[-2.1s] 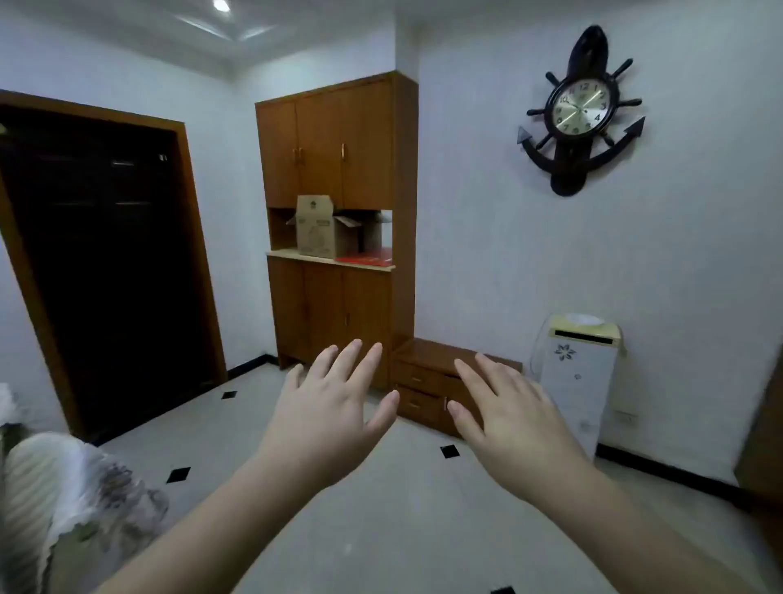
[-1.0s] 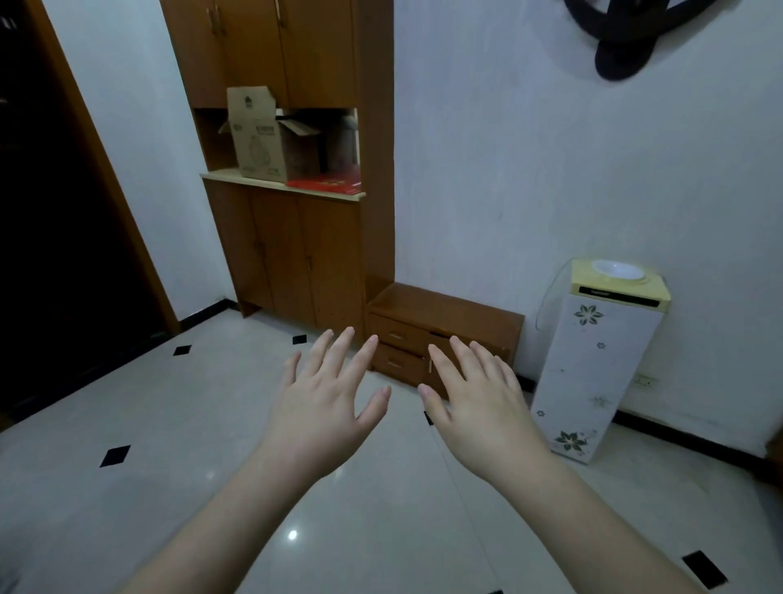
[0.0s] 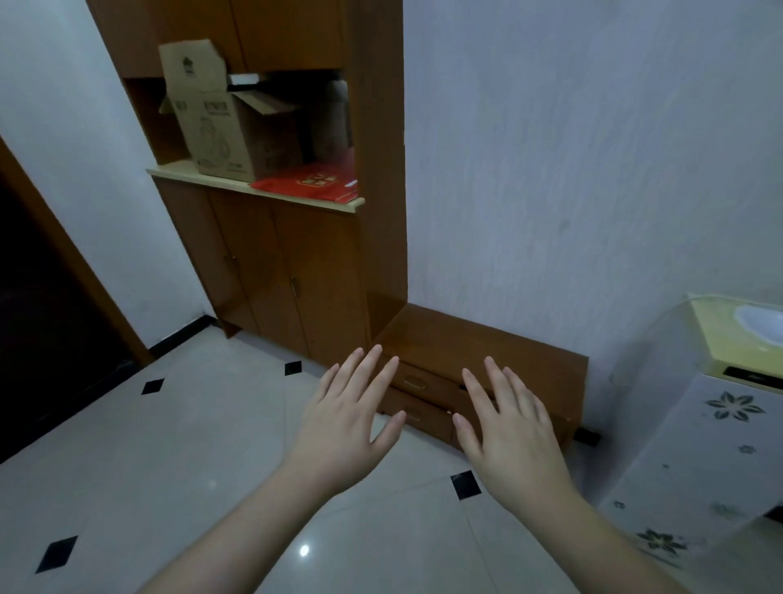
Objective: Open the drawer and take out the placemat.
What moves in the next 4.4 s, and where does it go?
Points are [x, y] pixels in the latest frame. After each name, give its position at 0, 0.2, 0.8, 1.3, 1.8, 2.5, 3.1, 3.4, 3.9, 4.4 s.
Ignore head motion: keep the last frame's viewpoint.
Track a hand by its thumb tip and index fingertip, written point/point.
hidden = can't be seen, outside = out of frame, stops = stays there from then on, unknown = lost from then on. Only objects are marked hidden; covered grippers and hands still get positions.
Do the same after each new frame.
wooden drawer: [420, 383] [420, 383] [420, 383] [420, 383] [420, 383] [413, 368] [400, 343] [402, 333] stops
left hand: [406, 406]/[397, 347] [414, 371]/[406, 333] [391, 330]/[392, 313] [395, 323]/[397, 310] [397, 343]/[400, 337] [391, 371]/[395, 365] [384, 392]/[381, 395] [387, 382]/[380, 391] [387, 394]/[394, 392] [387, 387]/[397, 392]
right hand: [458, 412]/[469, 384] [461, 371]/[470, 351] [416, 333]/[424, 327] [417, 332]/[424, 332] [410, 360]/[417, 356] [402, 393]/[414, 385] [408, 392]/[406, 394] [411, 399]/[414, 393] [418, 400]/[408, 395] [414, 405]/[411, 397]

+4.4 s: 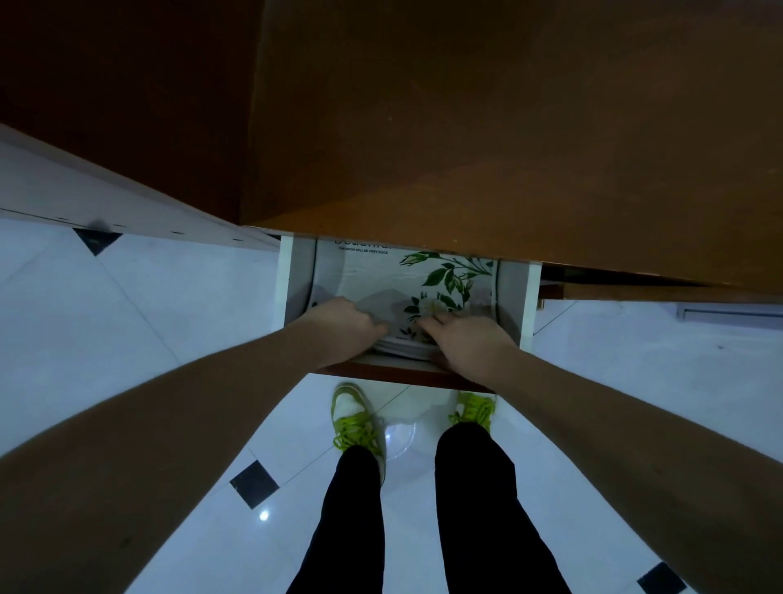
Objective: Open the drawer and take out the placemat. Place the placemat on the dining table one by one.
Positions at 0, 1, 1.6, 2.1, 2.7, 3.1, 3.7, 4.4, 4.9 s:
white floral placemat printed Beautiful: [404, 290] [405, 276] [415, 334] [400, 382] [412, 444] [416, 480] hidden hidden hidden
stack of pink floral placemats: hidden [405, 320] [427, 378] [388, 462] hidden hidden hidden hidden hidden
left hand: [354, 329]/[381, 322] [341, 326]/[373, 289] [337, 380]/[371, 357] [289, 334]/[295, 382] [292, 437]/[288, 412] [205, 526]/[206, 434] unknown
right hand: [441, 347]/[418, 315] [438, 327]/[428, 301] [507, 347]/[491, 365] [497, 437]/[483, 402] [526, 493]/[507, 453] [626, 582]/[640, 447] unknown

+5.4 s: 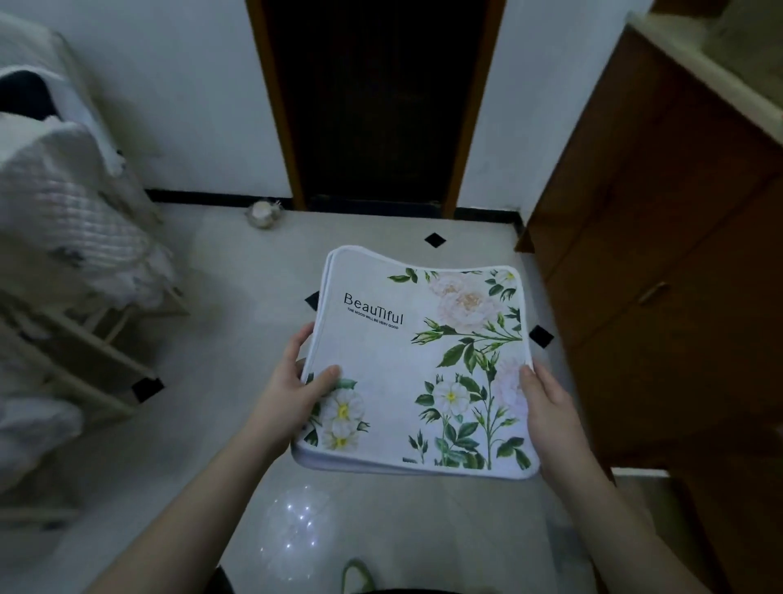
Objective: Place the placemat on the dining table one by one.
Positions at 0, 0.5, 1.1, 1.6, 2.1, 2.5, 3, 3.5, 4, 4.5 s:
white floral placemat printed Beautiful: [420, 364] [291, 305] [172, 240] outside outside outside hidden hidden hidden outside
left hand: [339, 370]/[320, 326] [214, 332]/[187, 307] [98, 274]/[58, 272] outside outside outside unknown
right hand: [520, 370]/[507, 363] [368, 288]/[356, 278] [243, 208]/[229, 204] outside outside outside outside unknown

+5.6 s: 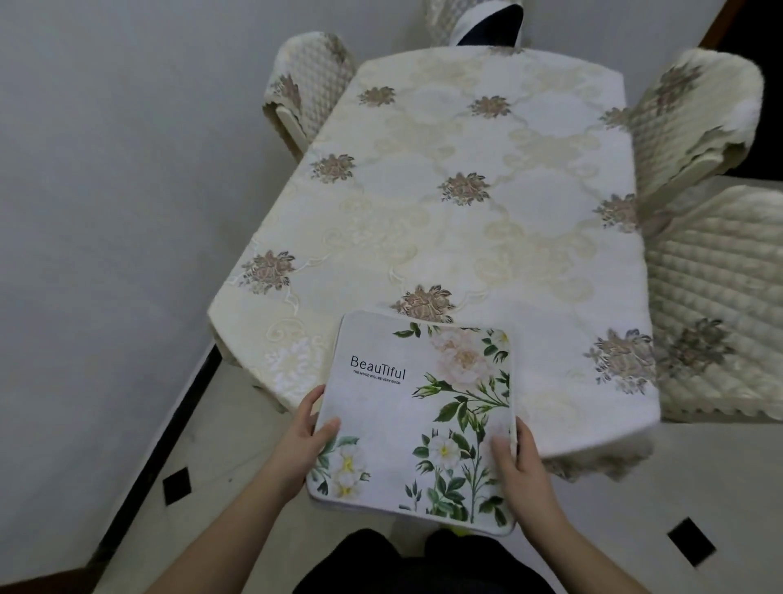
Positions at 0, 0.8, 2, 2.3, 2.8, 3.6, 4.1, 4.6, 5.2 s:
white floral placemat printed Beautiful: [418, 416] [411, 416] [402, 430] [400, 429] [418, 434] outside outside outside outside
stack of pink floral placemats: [416, 424] [404, 424] hidden hidden [429, 408] stops
left hand: [339, 422]/[331, 391] [338, 416]/[332, 369] [323, 424]/[324, 390] [331, 404]/[320, 379] [338, 386]/[339, 344] [630, 545]/[665, 492] outside outside outside
right hand: [494, 431]/[500, 412] [488, 452]/[511, 443] [482, 470]/[504, 444] [475, 445]/[497, 420] [510, 475]/[554, 440] outside outside outside outside

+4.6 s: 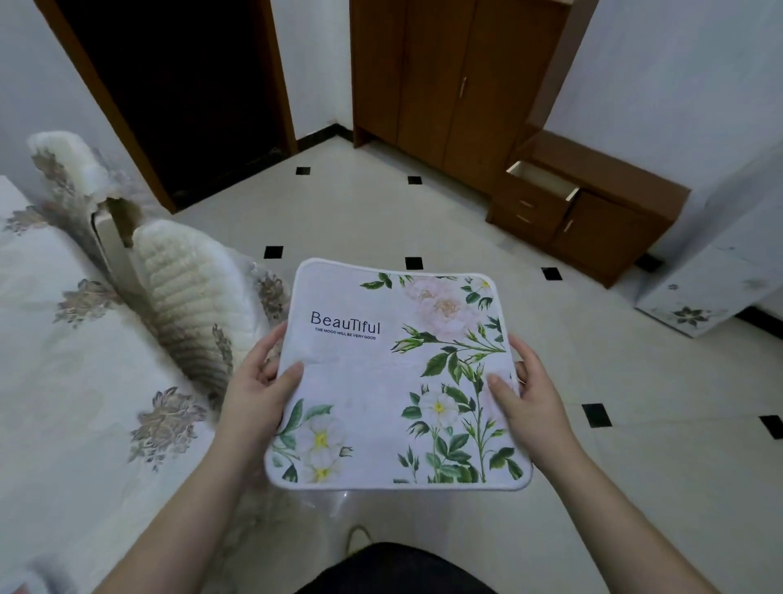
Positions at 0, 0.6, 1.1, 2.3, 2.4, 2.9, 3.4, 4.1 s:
white floral placemat printed Beautiful: [399, 375] [405, 252] [365, 202] [141, 224] [132, 229] [105, 304] [58, 383] [56, 417]
left hand: [302, 369]/[290, 326] [332, 248]/[320, 216] [301, 208]/[280, 180] [95, 284]/[40, 281] [97, 293]/[43, 292] [129, 380]/[80, 405] [85, 463]/[39, 500] [97, 470]/[61, 514]
right hand: [491, 378]/[505, 338] [471, 250]/[480, 224] [417, 193]/[416, 167] [161, 180]/[133, 161] [144, 183]/[114, 168] [74, 254]/[28, 252] [29, 327]/outside [29, 364]/outside

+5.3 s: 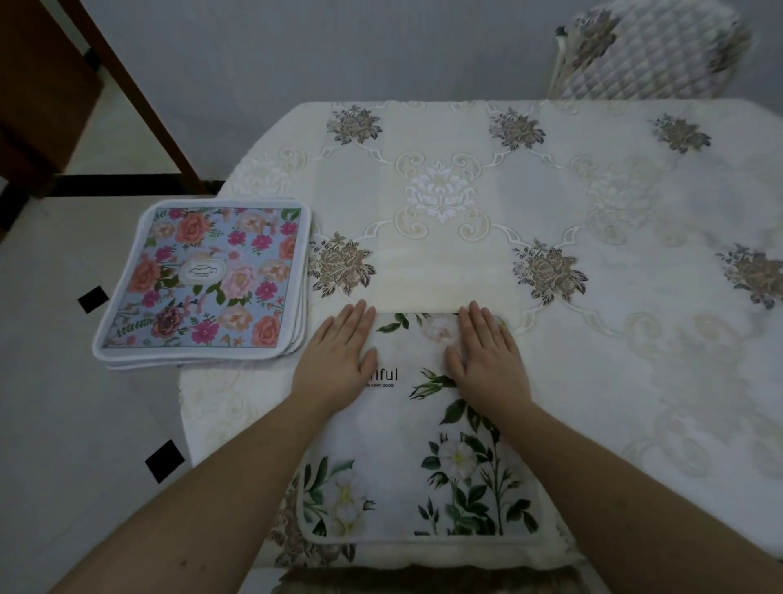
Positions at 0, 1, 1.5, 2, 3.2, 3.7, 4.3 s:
left hand: [371, 346]/[367, 307] [404, 433]/[390, 384] [346, 446]/[343, 397] [401, 495]/[383, 446] outside/[253, 573] outside unknown
right hand: [452, 347]/[466, 309] [435, 423]/[451, 381] [499, 440]/[503, 393] [415, 501]/[428, 459] [429, 593]/[443, 515] outside outside

